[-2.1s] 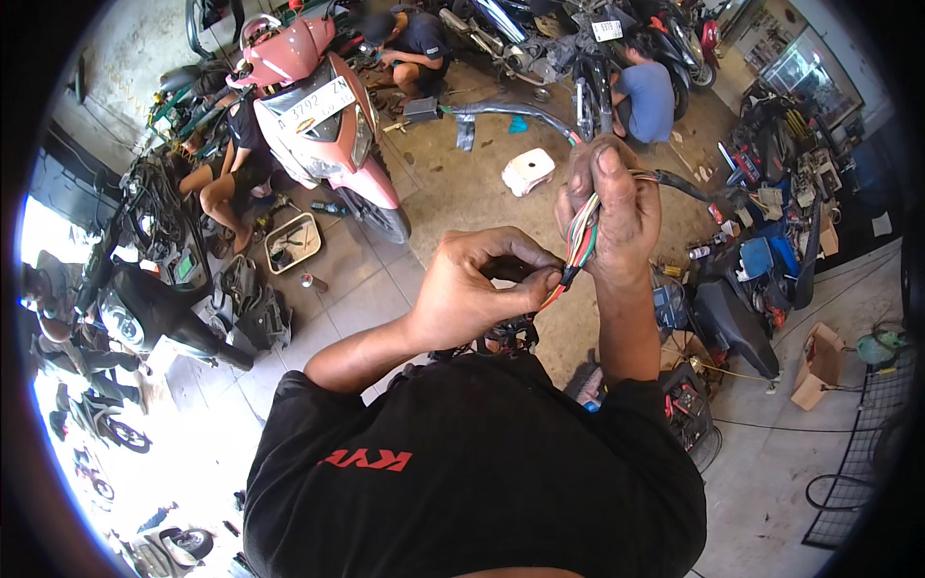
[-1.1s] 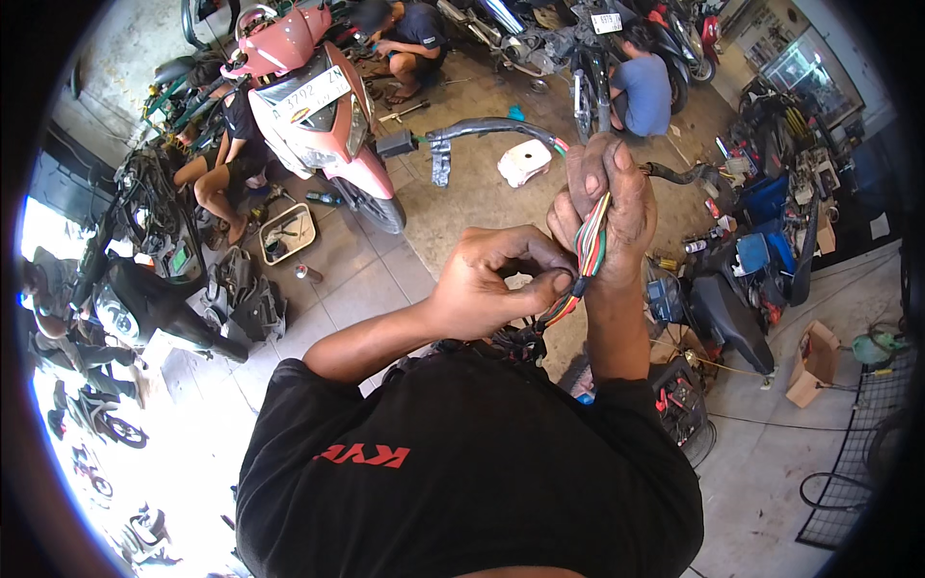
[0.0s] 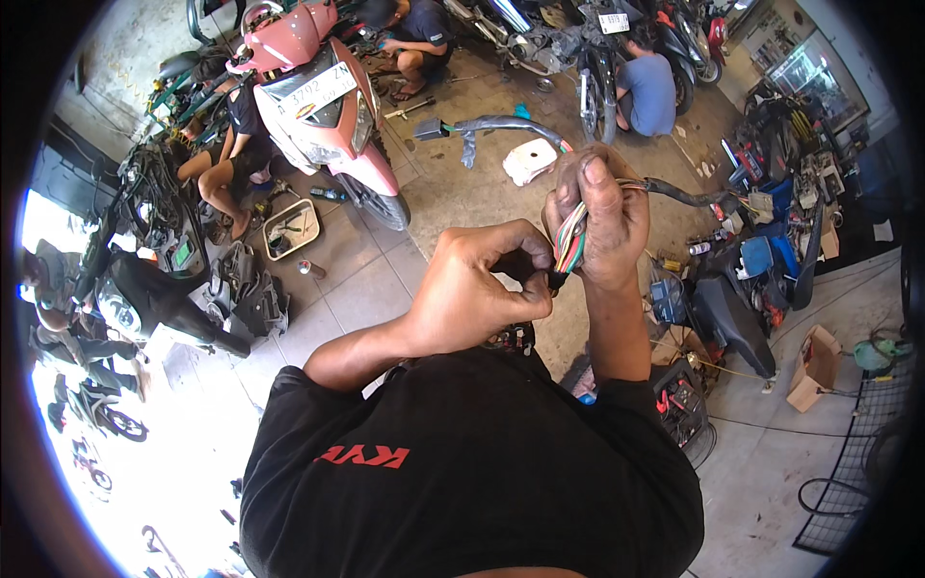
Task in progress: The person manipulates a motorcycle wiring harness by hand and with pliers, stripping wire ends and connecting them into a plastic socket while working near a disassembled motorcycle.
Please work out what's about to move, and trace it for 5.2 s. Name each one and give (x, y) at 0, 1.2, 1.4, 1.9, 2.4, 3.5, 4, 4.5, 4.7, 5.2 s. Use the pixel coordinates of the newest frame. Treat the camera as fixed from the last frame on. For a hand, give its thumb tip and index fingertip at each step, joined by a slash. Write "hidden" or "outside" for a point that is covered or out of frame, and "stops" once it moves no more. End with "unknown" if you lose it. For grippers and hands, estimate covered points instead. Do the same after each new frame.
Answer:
motorcycle wiring harness: (562, 266) (565, 271) (569, 271) (552, 276) (548, 241) (508, 257) (530, 328) (538, 238) (535, 253) (529, 292)
left hand: (540, 284)/(541, 264) (548, 278)/(548, 267) (538, 263)/(545, 253) (540, 264)/(547, 270) (528, 255)/(542, 261) (491, 269)/(488, 262) (500, 328)/(503, 315) (508, 245)/(511, 233) (508, 254)/(495, 252) (517, 286)/(495, 295)
right hand: (589, 159)/(567, 189) (593, 164)/(573, 196) (605, 160)/(582, 190) (576, 176)/(556, 197) (569, 129)/(554, 160) (519, 256)/(527, 249) (533, 342)/(531, 335) (556, 241)/(551, 283) (511, 312)/(499, 315) (547, 285)/(558, 255)

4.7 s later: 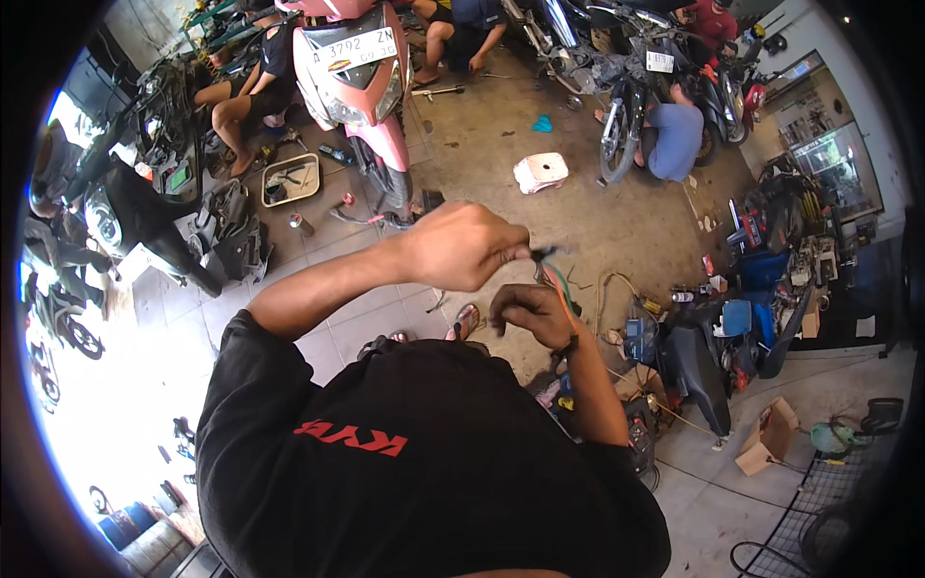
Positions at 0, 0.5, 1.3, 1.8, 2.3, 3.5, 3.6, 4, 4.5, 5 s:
motorcycle wiring harness: (543, 262) (532, 298) (546, 293) (548, 284) (535, 292) (509, 313) (506, 309) (499, 303) (488, 279) (408, 289)
left hand: (520, 256)/(507, 251) (522, 289)/(496, 293) (520, 300)/(503, 289) (513, 290)/(521, 274) (501, 302)/(504, 282) (491, 319)/(498, 301) (495, 315)/(499, 299) (489, 308)/(490, 294) (472, 286)/(484, 270) (385, 298)/(402, 281)
right hand: (505, 313)/(491, 314) (553, 295)/(569, 269) (565, 254)/(591, 239) (578, 266)/(601, 251) (563, 244)/(580, 235) (523, 312)/(524, 306) (521, 306)/(521, 305) (512, 285)/(512, 289) (503, 260)/(502, 267) (404, 264)/(405, 265)

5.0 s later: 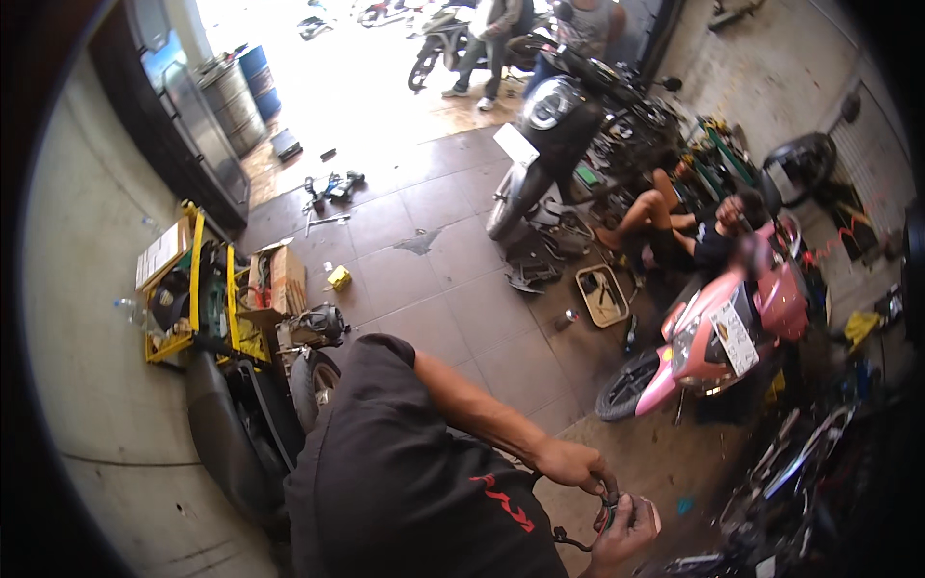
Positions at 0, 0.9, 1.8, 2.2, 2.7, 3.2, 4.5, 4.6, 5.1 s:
motorcycle wiring harness: (606, 506) (541, 437) (519, 444) (519, 448) (524, 449) (521, 443) (497, 438) (491, 442) (509, 438)
left hand: (602, 495)/(610, 498) (549, 418)/(551, 409) (527, 426)/(529, 412) (527, 430)/(532, 415) (528, 431)/(533, 419) (526, 428)/(532, 418) (495, 431)/(499, 432) (487, 430)/(491, 433) (515, 425)/(518, 420)
right hand: (625, 499)/(621, 497) (556, 428)/(549, 411) (539, 433)/(537, 422) (532, 444)/(531, 427) (539, 446)/(547, 435) (535, 428)/(539, 429) (505, 438)/(515, 436) (510, 427)/(519, 427) (513, 440)/(514, 430)

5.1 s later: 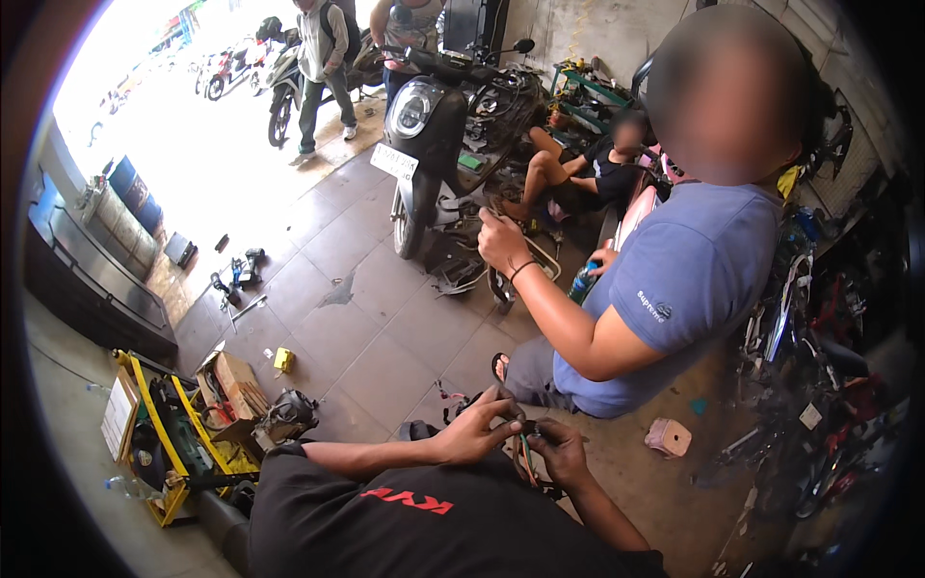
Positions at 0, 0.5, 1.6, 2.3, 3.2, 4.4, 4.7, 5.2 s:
motorcycle wiring harness: (522, 439) (538, 451) (581, 471) (665, 533) hidden hidden hidden hidden
left hand: (522, 427)/(521, 420) (535, 437)/(537, 437) (569, 455)/(581, 453) (658, 529)/(653, 527) unknown
right hand: (526, 438)/(520, 429) (550, 450)/(544, 448) (631, 476)/(614, 474) outside unknown

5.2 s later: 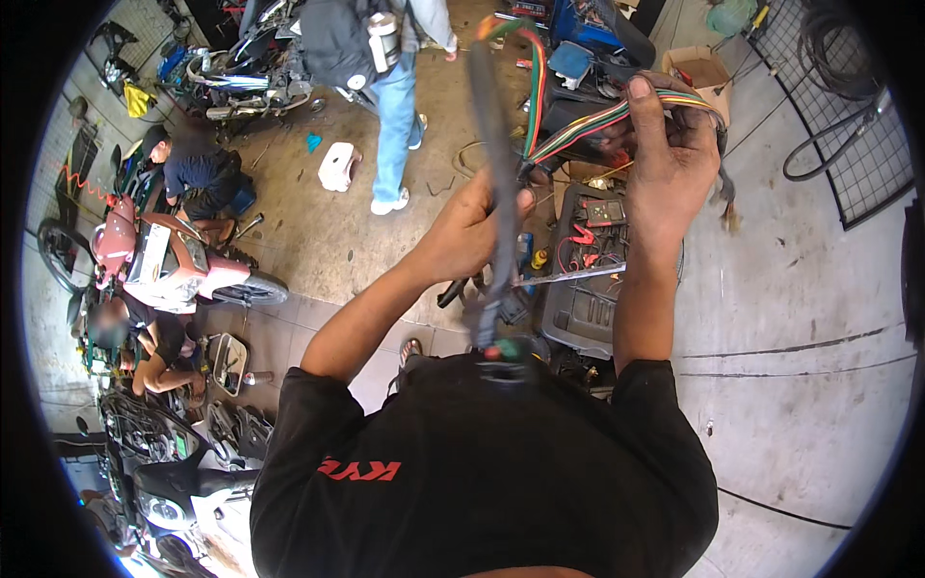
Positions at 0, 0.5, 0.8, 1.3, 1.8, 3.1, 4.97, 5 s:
motorcycle wiring harness: (529, 165) (485, 129) (494, 128) (516, 190) (528, 241) (539, 301) (509, 290) (502, 281)
left hand: (528, 192)/(534, 182) (461, 142)/(498, 163) (475, 138)/(505, 164) (499, 181)/(525, 228) (517, 223)/(534, 276) (525, 315)/(511, 314) (494, 301)/(484, 291) (492, 295)/(483, 285)
right hand: (639, 80)/(638, 81) (589, 104)/(563, 126) (533, 199)/(527, 189) (572, 205)/(546, 173) (574, 243)/(555, 223) (556, 282)/(555, 260) (566, 280)/(560, 276) (547, 302)/(542, 296)

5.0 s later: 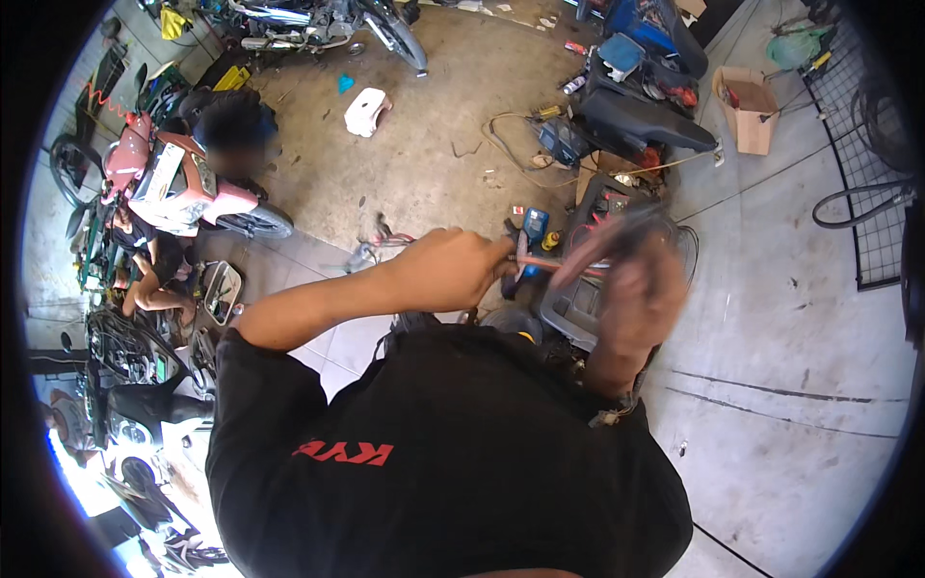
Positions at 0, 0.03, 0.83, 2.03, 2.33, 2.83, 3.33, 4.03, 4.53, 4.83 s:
motorcycle wiring harness: (526, 260) (520, 248) (491, 185) (441, 175) (442, 188) (476, 190) (463, 197) (516, 221) (568, 221) (572, 202)
left hand: (506, 269)/(497, 257) (505, 262)/(497, 250) (487, 204)/(481, 190) (397, 95)/(416, 115) (400, 96)/(420, 119) (476, 222)/(455, 208) (456, 207)/(454, 226) (507, 231)/(493, 239) (562, 229)/(560, 240) (564, 222)/(566, 231)
right hand: (594, 261)/(587, 256) (567, 280)/(563, 273) (555, 232)/(577, 210) (483, 255)/(487, 262) (493, 261)/(498, 272) (505, 177)/(493, 194) (558, 190)/(572, 189) (551, 155)/(534, 162) (630, 161)/(604, 173) (616, 136)/(601, 156)

